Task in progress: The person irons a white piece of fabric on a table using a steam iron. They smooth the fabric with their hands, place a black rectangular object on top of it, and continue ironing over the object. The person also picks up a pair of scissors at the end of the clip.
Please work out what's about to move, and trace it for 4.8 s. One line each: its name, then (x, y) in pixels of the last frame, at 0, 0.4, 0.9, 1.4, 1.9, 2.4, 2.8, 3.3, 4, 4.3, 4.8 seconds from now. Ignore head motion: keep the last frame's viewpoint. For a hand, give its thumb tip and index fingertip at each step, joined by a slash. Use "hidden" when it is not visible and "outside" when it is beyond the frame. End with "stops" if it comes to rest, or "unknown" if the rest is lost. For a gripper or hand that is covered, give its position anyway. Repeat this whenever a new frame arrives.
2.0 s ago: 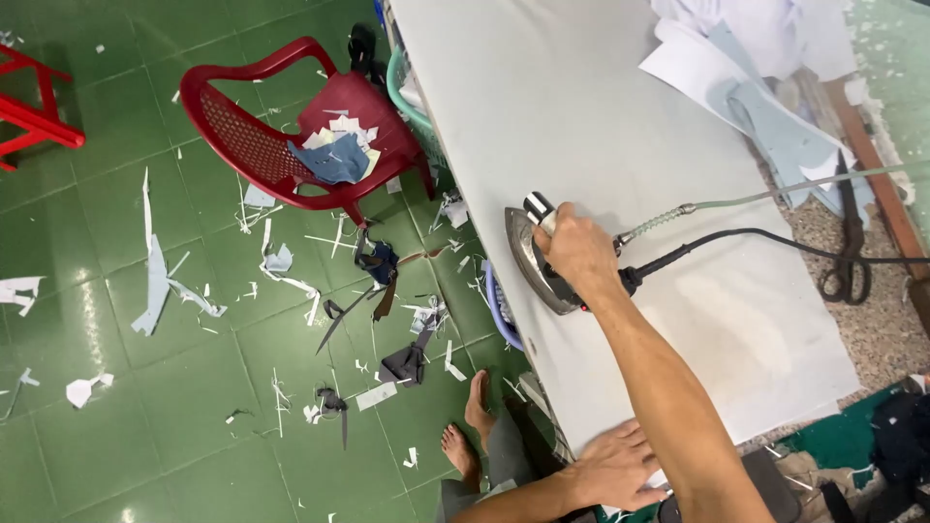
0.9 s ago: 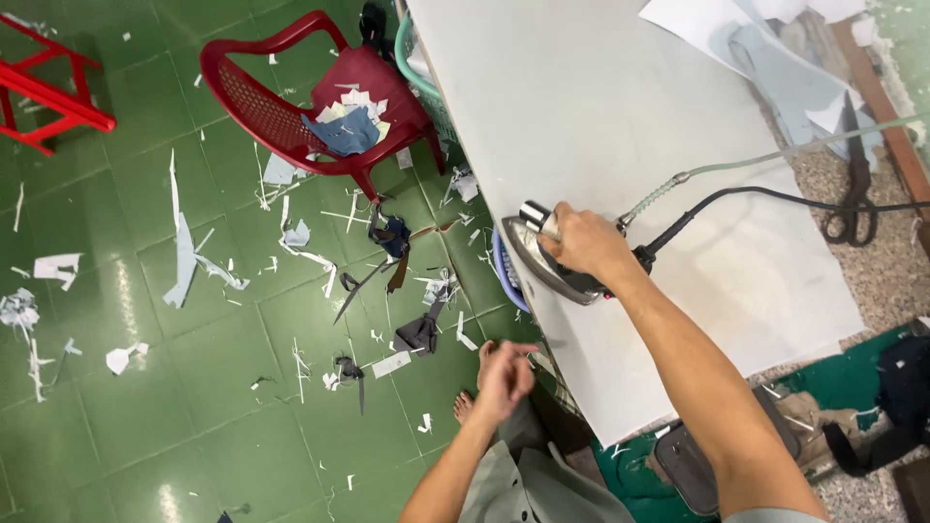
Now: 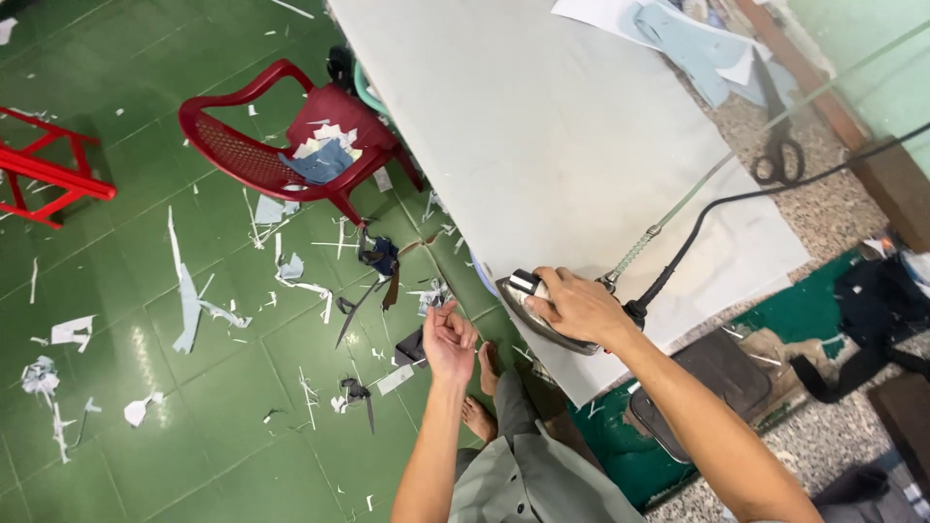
steam iron: (555, 312) (565, 331) (617, 278) (676, 240) (654, 232) (657, 197) (598, 119) (490, 9) (492, 45) (584, 120) (699, 226)
left hand: (429, 309)/(453, 302) (436, 303)/(461, 296) (607, 308)/(580, 264) (617, 323)/(589, 284) (608, 334)/(602, 291) (544, 146)/(558, 122) outside outside outside (552, 90)/(570, 56) (630, 192)/(650, 169)
right hand: (531, 298)/(537, 277) (536, 327)/(549, 303) (590, 270)/(608, 268) (662, 220)/(684, 222) (656, 215)/(682, 226) (656, 218)/(680, 226) (599, 161)/(626, 172) (467, 35)/(480, 47) (470, 26)/(486, 49) (563, 107)/(578, 132) (695, 240)/(705, 268)

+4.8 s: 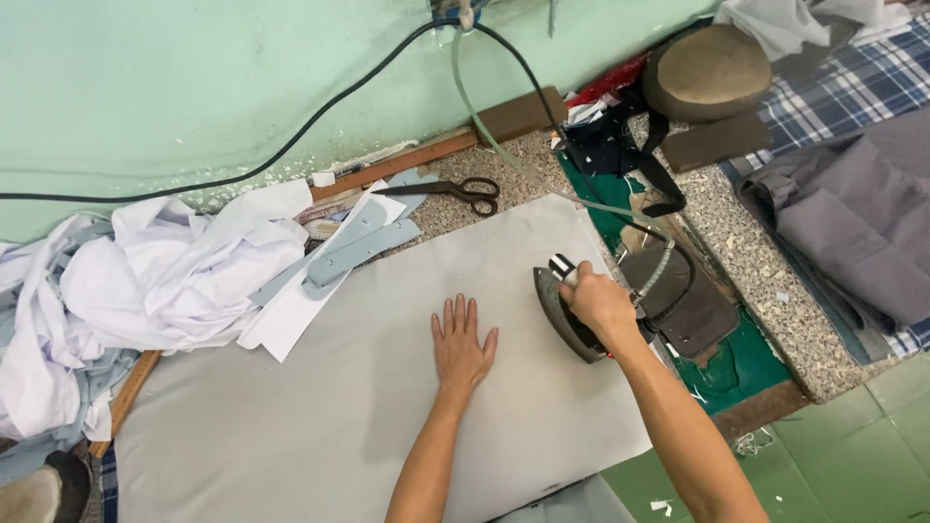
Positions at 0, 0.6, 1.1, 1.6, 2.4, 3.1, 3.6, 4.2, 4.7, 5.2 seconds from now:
steam iron: (577, 311) (586, 279) (585, 368) (595, 376) (597, 330) (593, 342) (594, 327) stops
white sleeve fabric piece: hidden hidden hidden hidden hidden hidden hidden (190, 305) (344, 356) (342, 367)
left hand: (497, 329)/(473, 302) (381, 404)/(357, 382) (275, 438)/(236, 431) (549, 279)/(542, 252) (391, 380)/(377, 354) (207, 495)/(181, 482) (257, 422)/(225, 410) (249, 419)/(226, 405) (256, 416)/(233, 403) (254, 418)/(234, 408)
right hand: (561, 289)/(584, 283) (564, 250)/(595, 242) (563, 342)/(595, 344) (578, 357)/(601, 349) (576, 301)/(606, 300) (571, 302)/(615, 298) (270, 303)/(261, 295) (276, 348)/(292, 342) (402, 390)/(426, 340) (450, 339)/(452, 351)

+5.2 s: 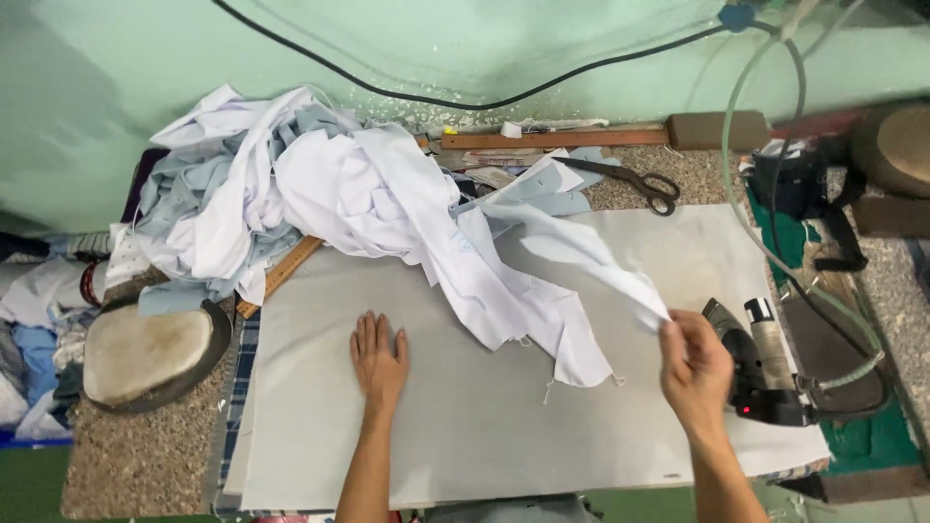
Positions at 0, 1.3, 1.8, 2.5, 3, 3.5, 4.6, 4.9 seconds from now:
white sleeve fabric piece: (535, 312) (528, 299) (615, 377) outside (627, 484) (522, 325) (507, 396) (506, 392)
crumpled white fabric piece: (589, 254) (338, 367) (284, 289) stops
left hand: (401, 332)/(383, 316) (344, 322)/(343, 325) (683, 482)/(684, 427) outside/(592, 464) (495, 480)/(497, 474) (345, 334)/(364, 325) (364, 456)/(383, 414) (328, 477)/(304, 449)
right hand: (670, 321)/(665, 333) (564, 358)/(565, 359) (686, 458)/(655, 435) (630, 502)/(628, 490) (722, 449)/(716, 441) (712, 335)/(700, 337) (523, 443)/(522, 417) (542, 436)/(544, 409)

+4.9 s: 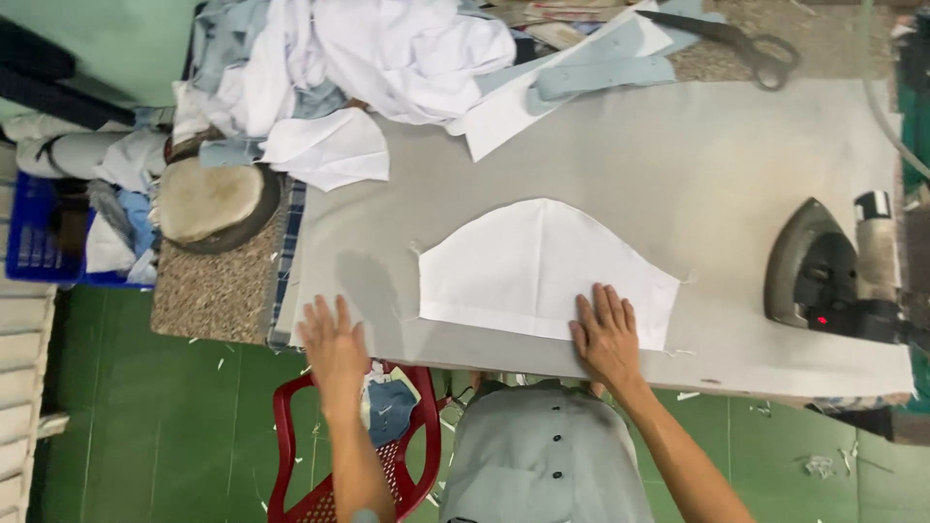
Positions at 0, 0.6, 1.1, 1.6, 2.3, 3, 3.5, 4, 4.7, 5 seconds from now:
steam iron: (831, 273) (831, 273) (838, 267) (823, 274) (554, 333) (434, 302) (396, 302) (547, 314) (694, 309) (689, 304)
left hand: (360, 327)/(339, 299) (501, 276)/(483, 243) (503, 283)/(489, 252) (729, 423)/(742, 382) (446, 326)/(423, 298) (359, 338)/(329, 317) (336, 363)/(310, 339) (457, 294)/(433, 261) (460, 285)/(440, 252) (525, 110)/(538, 97)
right hand: (572, 322)/(578, 297) (666, 310)/(684, 293) (815, 306)/(880, 292) (848, 233)/(849, 238) (523, 343)/(534, 312) (396, 316)/(414, 292) (357, 314)/(371, 289) (513, 299)/(540, 296) (689, 274)/(717, 269) (684, 273)/(716, 275)

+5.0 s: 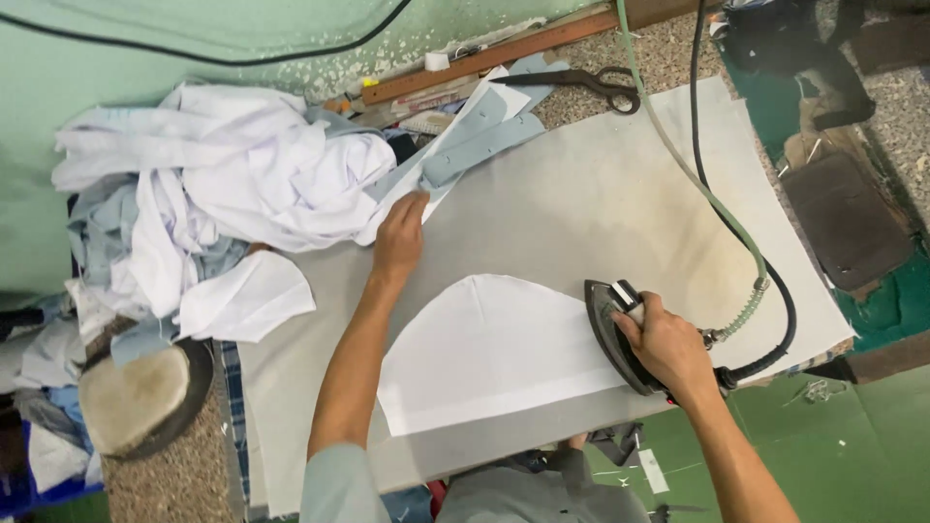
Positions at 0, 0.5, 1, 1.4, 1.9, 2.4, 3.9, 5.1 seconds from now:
steam iron: (634, 338) (629, 330) (631, 332) (634, 337) (638, 345) (642, 347) (710, 274) (557, 258)
black rectangular block: (403, 147) (406, 156) (366, 120) (350, 155) (548, 414) (559, 393) (593, 384) (470, 374)
left hand: (420, 208)/(427, 193) (392, 174)/(400, 138) (387, 146)/(347, 103) (370, 167)/(277, 129) (582, 426)/(594, 392) (572, 428)/(572, 378) (599, 406)/(606, 365) (491, 369)/(461, 356)
right hand: (615, 318)/(645, 305) (617, 315)/(643, 303) (617, 316)/(642, 304) (617, 318)/(641, 300) (623, 327)/(647, 325) (629, 333)/(659, 333) (698, 247)/(728, 244) (536, 250)/(549, 236)

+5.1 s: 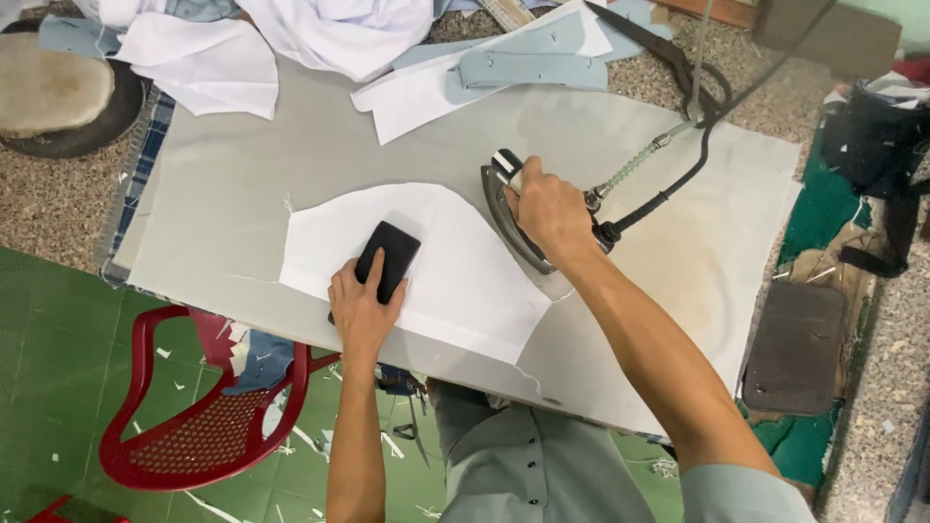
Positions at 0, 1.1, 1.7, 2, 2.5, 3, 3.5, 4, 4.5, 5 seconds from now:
steam iron: (526, 215) (685, 343) (523, 305) (511, 274) (500, 267) (554, 294) (528, 277) (548, 293) (666, 325) (673, 319)
black rectangular block: (378, 269) (379, 272) (378, 270) (378, 268) (378, 269) (381, 267) (378, 268) (379, 270) (425, 265) (424, 208)
left hand: (403, 279)/(382, 250) (406, 282)/(382, 253) (403, 280)/(381, 248) (403, 279)/(381, 245) (403, 280)/(380, 247) (406, 281)/(381, 248) (405, 280)/(380, 247) (403, 281)/(379, 248) (442, 291)/(437, 248) (445, 231)/(442, 192)
right hand: (512, 196)/(532, 190) (677, 314)/(712, 316) (505, 303)/(520, 276) (496, 280)/(515, 268) (482, 262)/(498, 253) (541, 297)/(553, 283) (516, 278)/(531, 263) (544, 286)/(563, 275) (664, 301)/(699, 307) (671, 294)/(698, 287)

